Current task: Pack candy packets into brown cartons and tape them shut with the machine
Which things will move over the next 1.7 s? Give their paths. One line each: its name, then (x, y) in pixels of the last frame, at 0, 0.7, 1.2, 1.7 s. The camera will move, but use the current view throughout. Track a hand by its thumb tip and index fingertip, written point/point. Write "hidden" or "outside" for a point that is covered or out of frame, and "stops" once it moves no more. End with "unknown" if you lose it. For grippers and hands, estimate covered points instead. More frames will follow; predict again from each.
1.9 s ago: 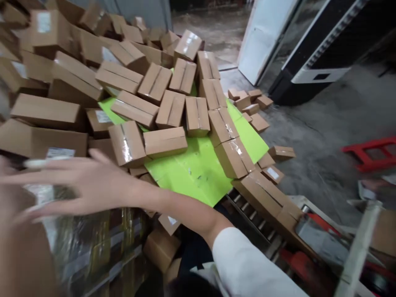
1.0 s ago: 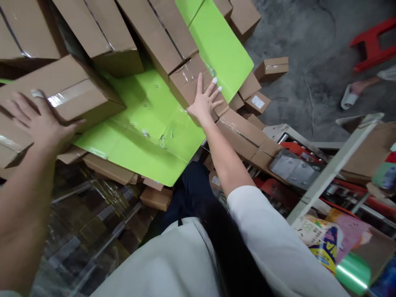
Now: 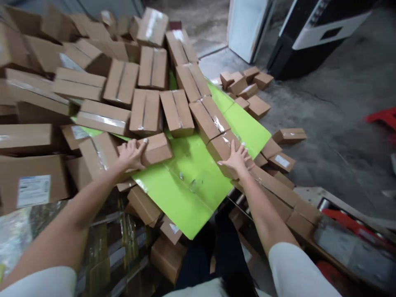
taped brown carton: (148, 151) (136, 193) hidden hidden
taped brown carton: (228, 153) (208, 173) hidden hidden
taped brown carton: (272, 191) hidden hidden (239, 205)
left hand: (145, 168)/(146, 140) (117, 239)/(119, 179) unknown
right hand: (218, 160)/(234, 140) (216, 166)/(224, 149) unknown

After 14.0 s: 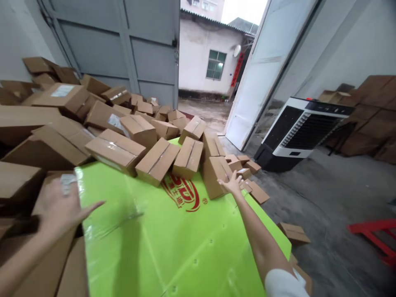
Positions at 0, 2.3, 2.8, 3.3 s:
taped brown carton: (158, 161) (224, 259) hidden hidden
left hand: (127, 186)/(105, 161) (215, 217)/(201, 210) unknown
right hand: (218, 179)/(235, 170) (213, 246)/(214, 241) unknown

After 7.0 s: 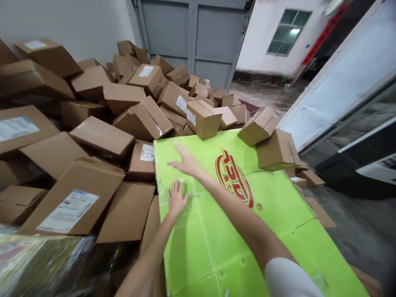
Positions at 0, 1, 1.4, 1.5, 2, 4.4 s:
taped brown carton: (204, 118) (191, 116) (207, 121) hidden hidden hidden
right hand: (164, 163)/(166, 142) (184, 134)/(200, 116) (215, 129)/(228, 130) unknown

